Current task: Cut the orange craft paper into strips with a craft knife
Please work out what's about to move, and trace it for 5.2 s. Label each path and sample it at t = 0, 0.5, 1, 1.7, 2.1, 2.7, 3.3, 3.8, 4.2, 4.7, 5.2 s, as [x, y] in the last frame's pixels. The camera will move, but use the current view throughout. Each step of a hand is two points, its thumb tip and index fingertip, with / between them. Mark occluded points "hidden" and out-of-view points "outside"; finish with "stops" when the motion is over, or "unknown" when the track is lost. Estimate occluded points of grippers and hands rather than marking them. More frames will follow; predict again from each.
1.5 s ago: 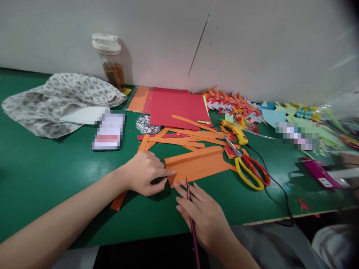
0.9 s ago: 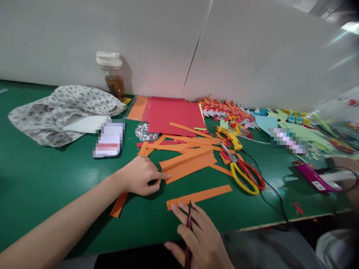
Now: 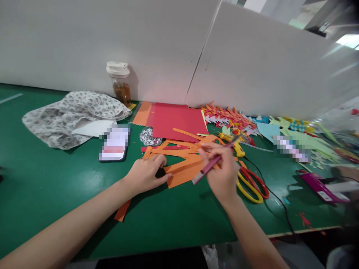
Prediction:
pink craft knife: [215, 161] [205, 215] [196, 228] [225, 205] [202, 200] [196, 194] [230, 201] [232, 207] [280, 208] [258, 220] [254, 216]
folded orange paper sheet: [188, 169] [196, 179] [193, 185] [193, 179] [198, 183] [193, 178] [196, 155] [205, 174] [201, 170] [194, 174] [196, 187]
left hand: [168, 174]/[163, 166] [168, 174]/[170, 175] [171, 187]/[176, 177] [173, 179]/[175, 173] [175, 175]/[176, 165] [176, 180]/[174, 165] [173, 163]/[164, 155] [181, 177]/[172, 166] [178, 173]/[169, 163] [172, 173]/[173, 167] [169, 184]/[175, 171]
right hand: [203, 155]/[212, 161] [193, 199]/[196, 203] [185, 210]/[186, 212] [209, 196]/[218, 198] [189, 193]/[194, 200] [187, 183]/[193, 191] [213, 179]/[229, 186] [206, 175]/[218, 179] [253, 180]/[271, 195] [245, 191]/[231, 187] [225, 190]/[236, 211]

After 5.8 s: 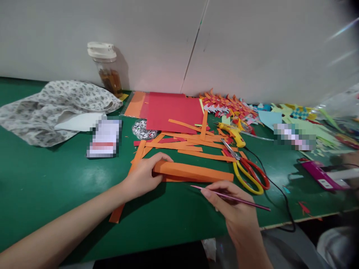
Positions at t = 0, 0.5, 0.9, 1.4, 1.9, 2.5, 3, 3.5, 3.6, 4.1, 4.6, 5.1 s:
pink craft knife: [231, 198] [213, 179] [199, 174] [226, 173] [257, 178] [217, 179] [216, 176] [255, 178] [259, 179] [239, 183] [211, 177] [261, 181]
right hand: [202, 189]/[207, 192] [200, 173]/[204, 180] [189, 170]/[193, 177] [217, 169]/[222, 175] [244, 174]/[249, 179] [207, 173]/[209, 181] [208, 172]/[210, 178] [243, 174]/[246, 179] [249, 175]/[252, 179] [233, 175]/[228, 180] [205, 172]/[206, 179] [252, 177]/[251, 180]

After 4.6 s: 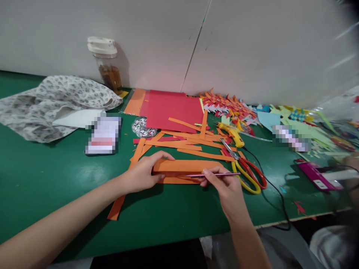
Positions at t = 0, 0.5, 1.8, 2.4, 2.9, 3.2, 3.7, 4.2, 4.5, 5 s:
pink craft knife: [210, 176] [259, 181] [252, 178] [251, 182] [220, 174] [256, 175] [283, 185] [262, 179] [262, 177] [265, 177]
right hand: [205, 170]/[205, 178] [251, 176]/[250, 179] [244, 173]/[245, 177] [244, 175]/[242, 181] [212, 169]/[212, 175] [247, 171]/[247, 175] [267, 176]/[270, 180] [252, 173]/[252, 177] [253, 172]/[254, 176] [256, 172]/[257, 176]

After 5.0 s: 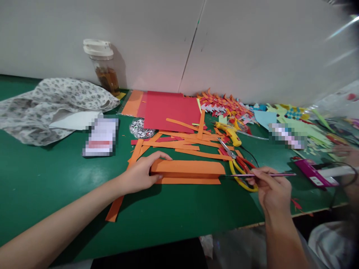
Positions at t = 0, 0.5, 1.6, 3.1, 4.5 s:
pink craft knife: [262, 176] [287, 189] [213, 174] [264, 202] [197, 174]
orange paper strip: hidden hidden [183, 181] [190, 181] [192, 182]
right hand: [253, 171]/[254, 174] [267, 178]/[270, 182] [205, 169]/[206, 178] [247, 189]/[246, 200] [193, 168]/[193, 182]

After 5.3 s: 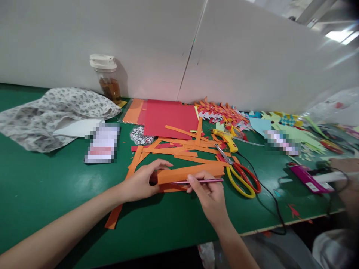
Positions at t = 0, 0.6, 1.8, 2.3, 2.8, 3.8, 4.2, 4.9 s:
pink craft knife: [195, 182] [218, 183] hidden hidden [218, 239] [191, 181] [191, 181] [211, 181]
right hand: [189, 176]/[189, 189] [208, 177]/[207, 186] unknown

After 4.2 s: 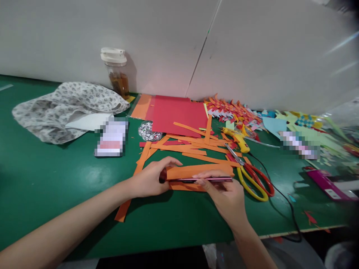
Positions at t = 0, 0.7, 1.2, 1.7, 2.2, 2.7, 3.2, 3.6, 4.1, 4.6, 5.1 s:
pink craft knife: [202, 180] [223, 182] [203, 182] [214, 180] [209, 181] [223, 185] [222, 188] [219, 186] [205, 186] [230, 187] [210, 184]
right hand: [198, 178]/[200, 180] [217, 177]/[219, 181] [198, 177]/[198, 189] [210, 174]/[211, 183] [206, 176]/[206, 186] [213, 180]/[212, 189] [213, 182]/[212, 190] [209, 180]/[209, 191] [198, 180]/[198, 190] [219, 180]/[218, 191] [204, 178]/[205, 187]

